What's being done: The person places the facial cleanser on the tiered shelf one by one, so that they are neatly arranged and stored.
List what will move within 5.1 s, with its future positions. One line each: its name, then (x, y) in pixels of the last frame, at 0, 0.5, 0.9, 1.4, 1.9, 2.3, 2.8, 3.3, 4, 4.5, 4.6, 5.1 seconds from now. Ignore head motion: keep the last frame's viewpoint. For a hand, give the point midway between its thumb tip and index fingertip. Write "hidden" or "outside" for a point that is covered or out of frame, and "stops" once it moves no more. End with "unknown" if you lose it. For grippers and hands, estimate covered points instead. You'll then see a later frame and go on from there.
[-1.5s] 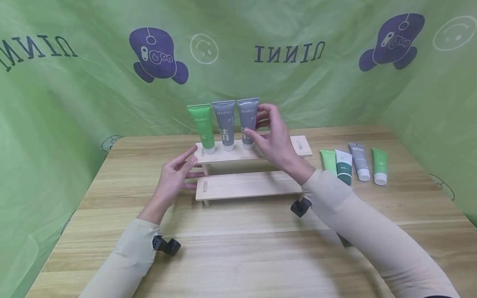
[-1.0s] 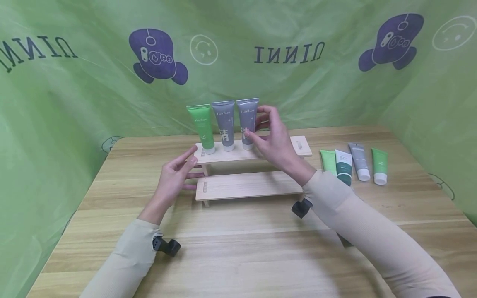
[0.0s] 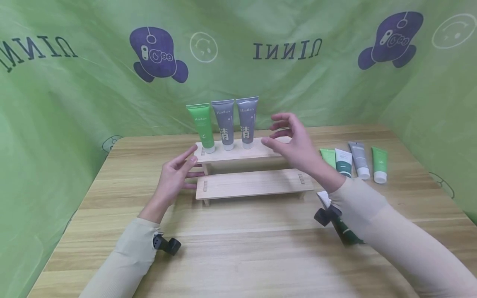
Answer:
gray cleanser tube with pale stripe: hidden (356, 213) (356, 213) (356, 213) (356, 213) (356, 213) (356, 213) (357, 214) (358, 215) (360, 216) (361, 215) (363, 206)
right hand: (268, 129) (307, 144) (341, 164) (363, 189) (364, 201) (359, 206) (356, 207) (356, 207) (358, 209) (364, 210) (364, 210) (365, 198)

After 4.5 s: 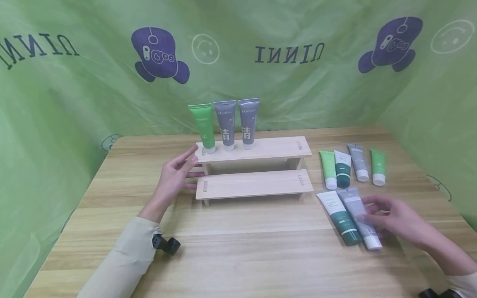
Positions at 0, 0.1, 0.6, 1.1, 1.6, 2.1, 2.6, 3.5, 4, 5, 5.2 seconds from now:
gray cleanser tube with pale stripe: (360, 218) (361, 218) (363, 209) (351, 190) (332, 169) (313, 142) (294, 128) (274, 123) (271, 123) stops
right hand: (363, 212) (363, 212) (365, 201) (355, 186) (336, 165) (317, 139) (298, 126) (278, 122) (274, 122) (283, 127) (292, 131)

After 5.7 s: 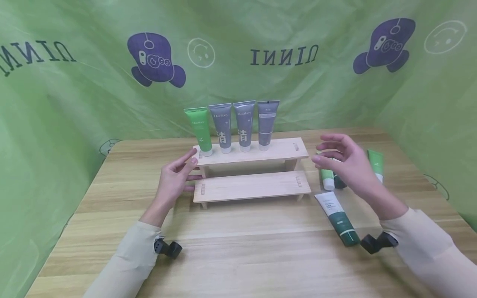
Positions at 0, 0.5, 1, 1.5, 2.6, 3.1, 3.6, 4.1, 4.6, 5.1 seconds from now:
large white and dark green cleanser tube: (338, 218) (338, 218) (338, 218) (338, 218) (336, 218) (338, 219) (338, 209) (333, 176) (318, 145) (302, 128)
right hand: (318, 147) (337, 175) (344, 199) (338, 210) (335, 212) (339, 212) (340, 202) (337, 169) (322, 139) (307, 124)

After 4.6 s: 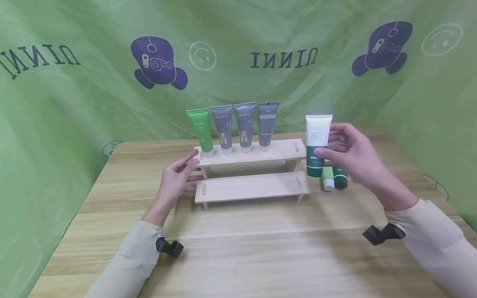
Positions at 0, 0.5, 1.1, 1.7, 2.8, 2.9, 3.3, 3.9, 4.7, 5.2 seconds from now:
large white and dark green cleanser tube: (317, 145) (301, 129) (292, 126) stops
right hand: (321, 139) (307, 125) (297, 121) (294, 121) (300, 127) (303, 127) (326, 133) (363, 151) (389, 163) (382, 167)

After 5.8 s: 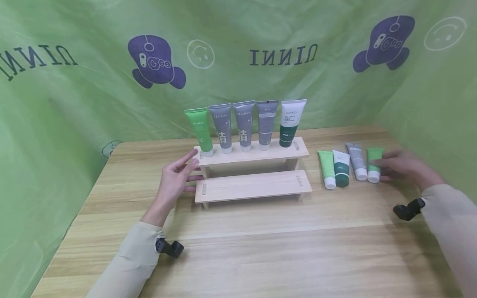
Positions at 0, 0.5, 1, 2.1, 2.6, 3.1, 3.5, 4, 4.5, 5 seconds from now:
small light green cleanser tube: (374, 165) (376, 165) (378, 165) (370, 160) (356, 158) (330, 162) (300, 171) (269, 177) (244, 174) (223, 169)

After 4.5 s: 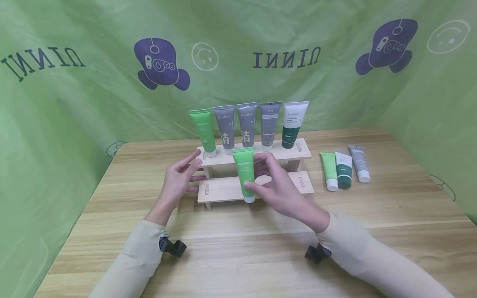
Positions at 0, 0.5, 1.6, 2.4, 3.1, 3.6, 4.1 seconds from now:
small light green cleanser tube: (247, 175) (225, 169) (217, 171) stops
right hand: (248, 173) (226, 169) (219, 173) (219, 175) (244, 176) (287, 174) (325, 170)

